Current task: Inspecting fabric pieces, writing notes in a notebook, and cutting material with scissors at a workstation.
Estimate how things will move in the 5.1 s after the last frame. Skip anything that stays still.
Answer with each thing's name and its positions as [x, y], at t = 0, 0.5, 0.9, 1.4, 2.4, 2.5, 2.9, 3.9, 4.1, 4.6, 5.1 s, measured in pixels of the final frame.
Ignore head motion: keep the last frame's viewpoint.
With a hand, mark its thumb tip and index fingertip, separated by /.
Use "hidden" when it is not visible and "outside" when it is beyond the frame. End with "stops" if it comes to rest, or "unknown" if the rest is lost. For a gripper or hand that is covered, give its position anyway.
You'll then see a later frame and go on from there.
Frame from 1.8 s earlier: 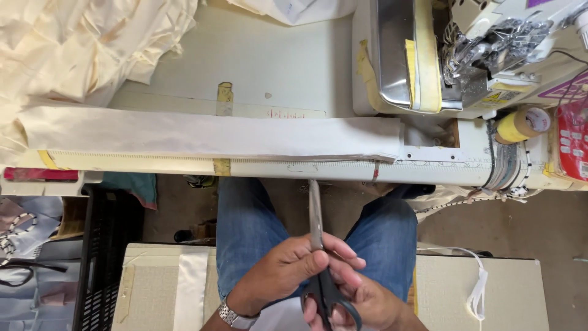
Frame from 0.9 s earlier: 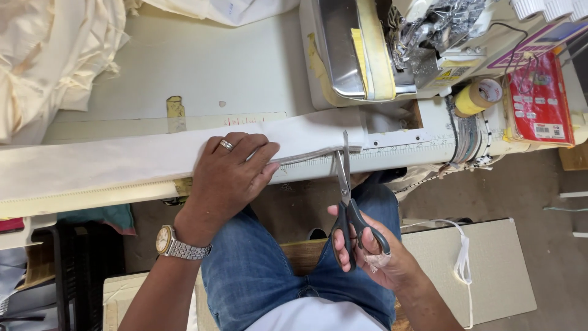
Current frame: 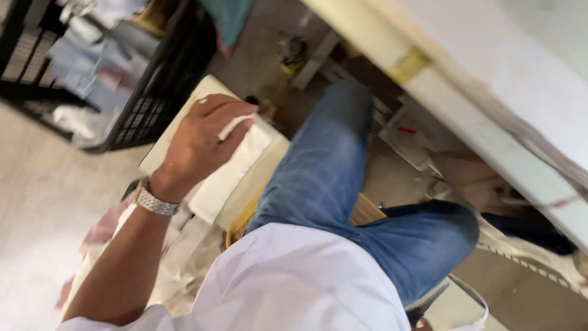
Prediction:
bundle of white fabric strips: hidden hidden hidden hidden outside outside outside [482, 222] [482, 223] [459, 177] [502, 228]
single white fabric strip: hidden hidden hidden hidden hidden hidden [197, 163] [216, 125] [193, 133] outside [273, 241]
left hand: [250, 123]/[254, 113] [75, 296]/[81, 294] outside/[107, 323] outside outside outside unknown

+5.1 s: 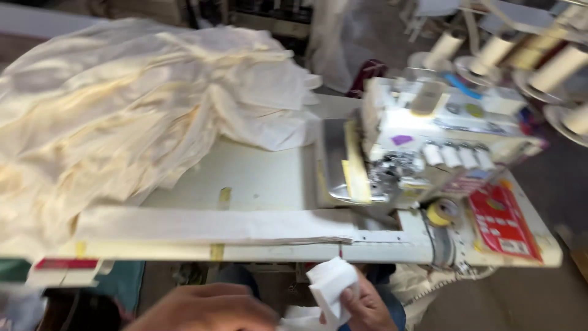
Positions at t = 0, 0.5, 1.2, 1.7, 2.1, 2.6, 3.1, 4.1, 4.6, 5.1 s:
bundle of white fabric strips: [331, 287] [375, 291] [331, 302] [332, 293] [354, 278] [342, 285] [330, 284] [331, 298] [328, 306] [324, 305]
single white fabric strip: outside [321, 277] hidden hidden hidden hidden hidden hidden hidden hidden
left hand: outside [331, 267]/[329, 277] [330, 282]/[336, 292] [321, 306]/[337, 279] [335, 275]/[357, 256] [340, 300]/[341, 260] [317, 273]/[322, 251] [322, 295]/[322, 288] [320, 304]/[320, 302] [318, 307]/[314, 305]
right hand: [346, 293]/[333, 267] [385, 296]/[384, 279] [338, 307]/[339, 276] [326, 296]/[327, 275] [337, 281]/[333, 265] [336, 289]/[334, 278] [331, 288]/[328, 282] [323, 297]/[326, 285] [322, 306]/[322, 294] [320, 312]/[321, 296]

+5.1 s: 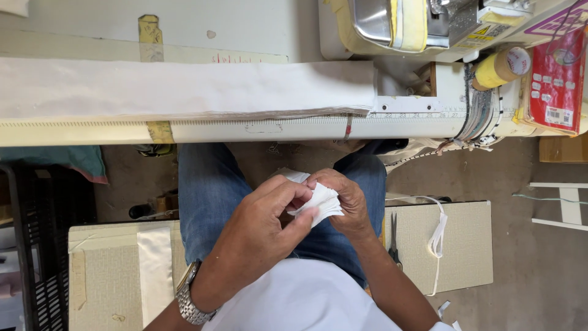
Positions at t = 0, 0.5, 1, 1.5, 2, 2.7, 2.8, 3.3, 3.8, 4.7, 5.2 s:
bundle of white fabric strips: [321, 203] [321, 207] [313, 212] [312, 204] [312, 211] [311, 207] [310, 207] [308, 200] [307, 198] [305, 201] [298, 186]
left hand: [315, 213]/[310, 208] [305, 206]/[312, 202] [297, 196]/[299, 197] [305, 218]/[306, 208] [296, 213]/[297, 215] [288, 208]/[290, 211] [285, 201]/[284, 203] [307, 222]/[301, 211] [297, 211]/[300, 208] [285, 195]/[283, 191] [301, 210]/[295, 188]
right hand: [314, 206]/[315, 189] [308, 203]/[311, 189] [312, 211]/[313, 199] [312, 208]/[311, 190] [310, 212]/[310, 199] [310, 210]/[322, 181] [311, 209]/[325, 180] [311, 213]/[324, 197] [306, 205]/[318, 191] [309, 216]/[327, 195] [309, 192]/[306, 185]

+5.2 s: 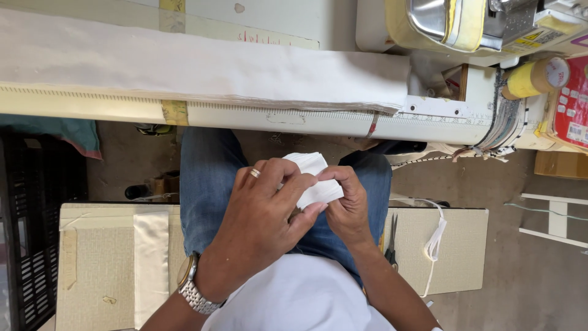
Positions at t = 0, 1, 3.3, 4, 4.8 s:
bundle of white fabric strips: [314, 180] [305, 181] [376, 161] [340, 181] [342, 191]
single white fabric strip: hidden hidden [83, 288] [112, 262] [112, 262]
left hand: [319, 206]/[315, 182] [305, 196]/[299, 202] [108, 192]/[97, 180] [166, 241]/[134, 227] [321, 215]/[322, 167]
right hand: [323, 186]/[321, 179] [309, 188]/[311, 176] [436, 143]/[439, 136] [365, 196]/[376, 196] [352, 207]/[380, 178]

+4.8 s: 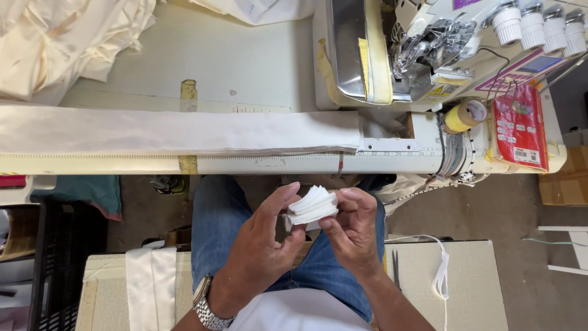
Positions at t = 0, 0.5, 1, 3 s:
bundle of white fabric strips: [312, 207] [307, 204] [309, 210] outside
right hand: [323, 220]/[342, 195] [315, 217]/[318, 195] [319, 218]/[325, 214] outside

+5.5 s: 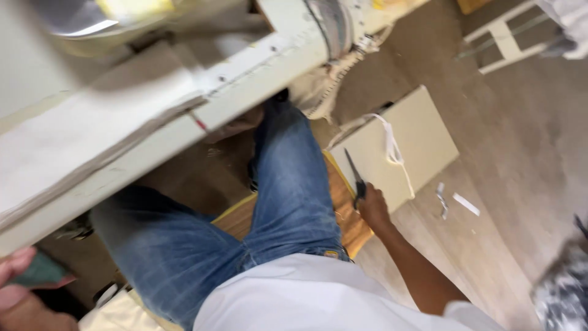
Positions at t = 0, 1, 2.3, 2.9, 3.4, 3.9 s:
black-handled scissors: [358, 182] [272, 139] [219, 157] [225, 159] [207, 222] [197, 211]
left hand: [16, 266]/[28, 256] outside [66, 152]/[62, 139] [69, 154]/[67, 138] [69, 154]/[64, 139] [66, 153]/[62, 139]
right hand: [360, 202]/[366, 184] [290, 158]/[269, 163] [237, 198]/[221, 174] [238, 200]/[226, 171] [219, 258]/[206, 225] [203, 246]/[195, 220]

